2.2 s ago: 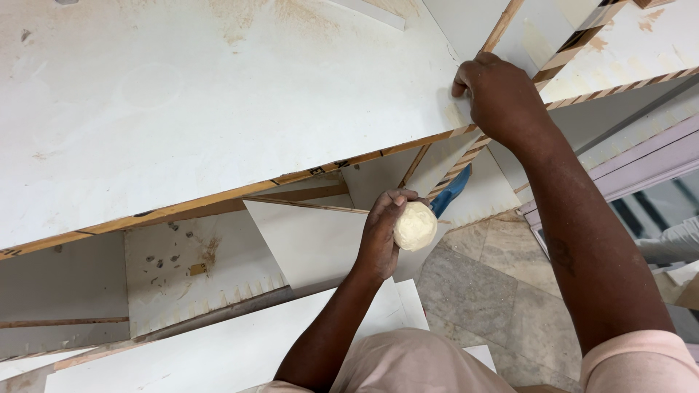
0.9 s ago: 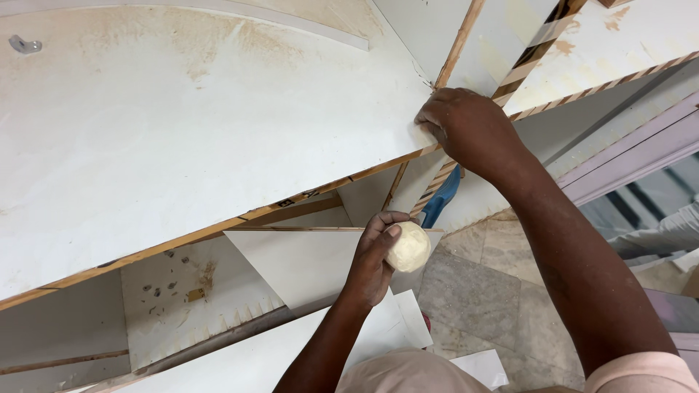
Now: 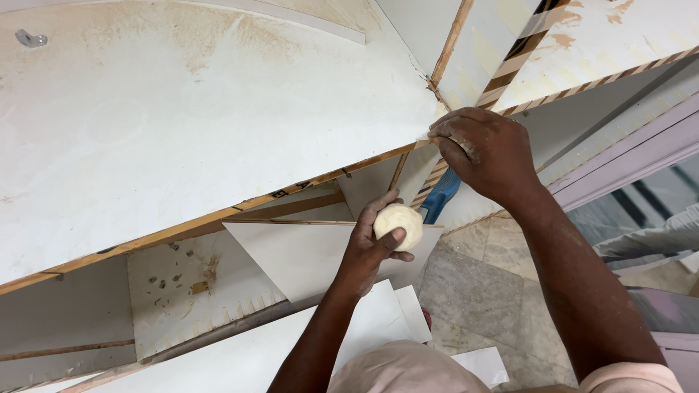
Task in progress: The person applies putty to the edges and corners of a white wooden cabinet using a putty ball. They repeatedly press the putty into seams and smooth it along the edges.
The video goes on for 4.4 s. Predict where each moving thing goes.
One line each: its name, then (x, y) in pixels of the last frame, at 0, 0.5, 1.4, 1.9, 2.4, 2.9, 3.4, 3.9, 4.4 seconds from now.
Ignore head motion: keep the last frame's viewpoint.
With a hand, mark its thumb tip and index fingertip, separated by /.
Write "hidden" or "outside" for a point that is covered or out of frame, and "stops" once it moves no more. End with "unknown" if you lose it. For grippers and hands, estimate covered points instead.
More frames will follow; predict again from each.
cream ball of masking tape: (398, 226) (389, 225) (383, 215) (390, 234) (412, 209) (438, 207) (445, 205) (463, 204) (461, 210)
strip of masking tape: (424, 140) (427, 140) hidden hidden (469, 207) (461, 207) (465, 208) hidden hidden
left hand: (401, 231)/(393, 195) (381, 218)/(386, 196) (366, 221)/(369, 186) (381, 242)/(368, 199) (434, 224)/(393, 184) (462, 220)/(422, 187) (440, 197)/(428, 187) (444, 196)/(440, 188) (444, 196)/(447, 185)
right hand: (439, 142)/(438, 133) (440, 144)/(439, 138) (415, 173)/(411, 164) (371, 231)/(369, 223) (504, 214)/(487, 208) (491, 214)/(479, 212) (485, 213)/(477, 212) (482, 208)/(473, 211) (485, 223)/(458, 191)

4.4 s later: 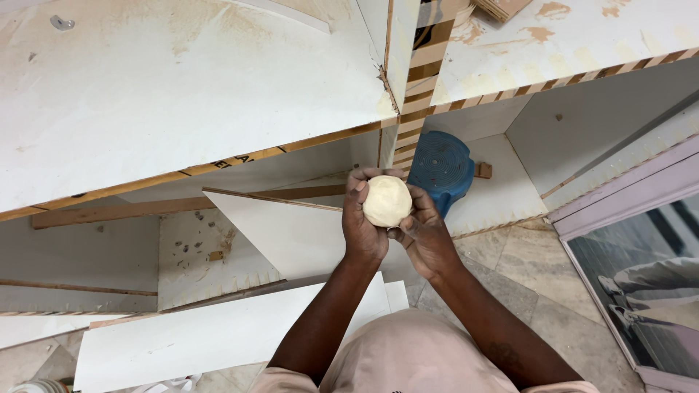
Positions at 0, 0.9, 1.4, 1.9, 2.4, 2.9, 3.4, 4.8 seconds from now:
cream ball of masking tape: (387, 201) (393, 201) (361, 215) (375, 195) (383, 210) (390, 212) (396, 211) (377, 185)
left hand: (361, 183)/(375, 174) (403, 198)/(395, 156) (336, 184)/(356, 183) (349, 167)/(356, 143) (374, 98)/(386, 89) (384, 97)/(383, 95) (388, 98)/(383, 97) (373, 167)/(369, 138)
right hand: (403, 216)/(400, 186) (385, 227)/(400, 188) (395, 177)/(401, 167) (355, 220)/(388, 163) (369, 234)/(386, 182) (378, 237)/(391, 185) (384, 234)/(396, 185) (397, 110)/(399, 101)

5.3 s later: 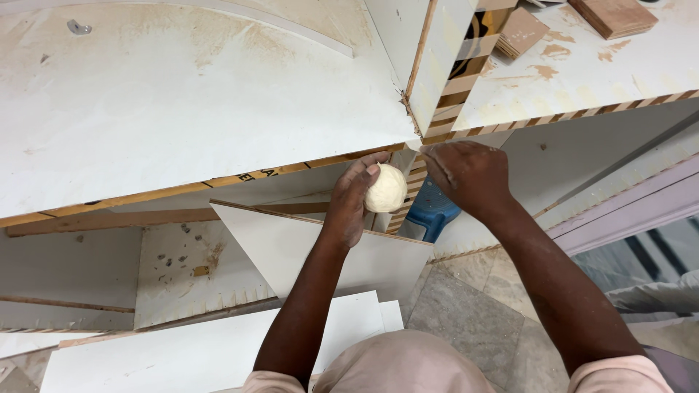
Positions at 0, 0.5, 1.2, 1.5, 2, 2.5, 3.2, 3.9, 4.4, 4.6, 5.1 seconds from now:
cream ball of masking tape: (383, 188) (382, 187) (368, 198) (364, 202) (387, 208) (384, 207) (406, 209) (401, 215) (412, 221) (414, 221) (424, 227)
strip of masking tape: (414, 144) (420, 154) (417, 202) (417, 218) (401, 222) (409, 220) hidden hidden hidden hidden hidden
left hand: (374, 167)/(387, 156) (366, 161)/(387, 161) (360, 202)/(359, 170) (370, 214)/(357, 177) (397, 241)/(377, 181) (380, 207)/(375, 182) (382, 200)/(396, 185) (371, 200)/(396, 188) (384, 201)/(412, 195) (388, 197)/(416, 196) (399, 201)/(428, 202)
right hand: (424, 158)/(428, 152) (432, 157)/(441, 157) (384, 233)/(386, 231) (445, 224)/(443, 233) (439, 229)/(437, 236) (440, 226)/(438, 232) (432, 215)/(432, 221) (427, 225)/(427, 206) (440, 234)/(426, 197) (440, 229)/(428, 198) (454, 239)/(433, 202)

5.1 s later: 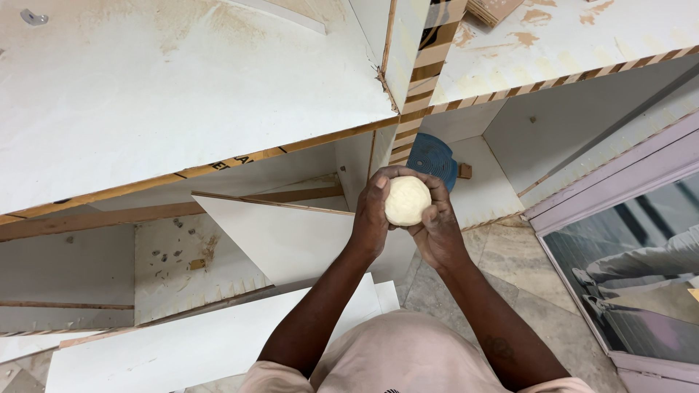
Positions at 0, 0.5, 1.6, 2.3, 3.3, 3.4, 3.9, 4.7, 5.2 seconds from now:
cream ball of masking tape: (406, 201) (404, 193) (360, 228) (307, 140) (374, 35) (369, 0) outside hidden hidden
left hand: (379, 175)/(410, 177) (361, 162)/(392, 146) (339, 206)/(370, 200) (276, 103)/(323, 106) (402, 18)/outside outside unknown
right hand: (436, 211)/(416, 177) (426, 209)/(425, 175) (390, 211)/(377, 208) (410, 102)/(427, 83) outside outside outside unknown

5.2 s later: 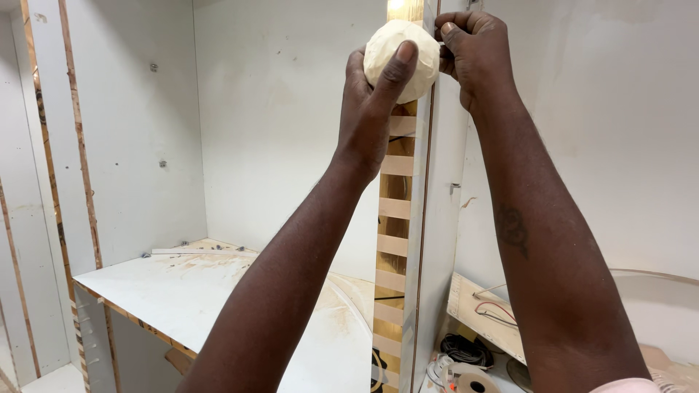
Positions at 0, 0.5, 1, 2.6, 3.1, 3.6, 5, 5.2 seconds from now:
cream ball of masking tape: (402, 62) (402, 67) (406, 75) (448, 121) (456, 123) (389, 144) (371, 150) (379, 170)
strip of masking tape: hidden hidden hidden hidden (255, 126) (264, 101) (406, 148) (392, 165)
left hand: (410, 52)/(389, 48) (403, 64)/(390, 52) (409, 80)/(393, 55) (479, 151)/(420, 87) (488, 154)/(439, 98) (417, 175)/(382, 108) (325, 145)/(358, 122) (319, 162)/(363, 131)
right hand: (443, 22)/(434, 22) (445, 21)/(441, 18) (447, 28)/(445, 17) (426, 9)/(432, 16) (254, 117)/(266, 121) (364, 56)/(350, 70) (466, 144)/(484, 154) (435, 170)/(443, 170)

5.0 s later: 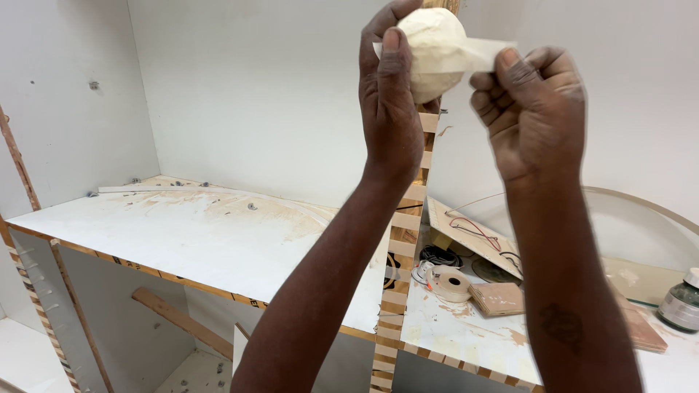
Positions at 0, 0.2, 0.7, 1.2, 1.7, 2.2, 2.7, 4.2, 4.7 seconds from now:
cream ball of masking tape: (429, 55) (437, 76) (447, 96) (470, 110) (410, 128) (432, 89) (449, 84) (449, 93) (440, 86)
strip of masking tape: (459, 56) (443, 74) hidden hidden hidden hidden hidden hidden hidden
left hand: (386, 48)/(412, 26) (380, 66)/(417, 36) (394, 60)/(425, 41) (422, 62)/(408, 33) (399, 92)/(415, 94) (457, 81)/(424, 51) (467, 74)/(452, 47) (462, 81)/(451, 57) (432, 72)/(442, 53)
right hand: (515, 52)/(528, 63) (481, 80)/(484, 82) (474, 121)/(452, 88) (508, 145)/(475, 98) (428, 168)/(448, 123) (493, 56)/(473, 54) outside unknown

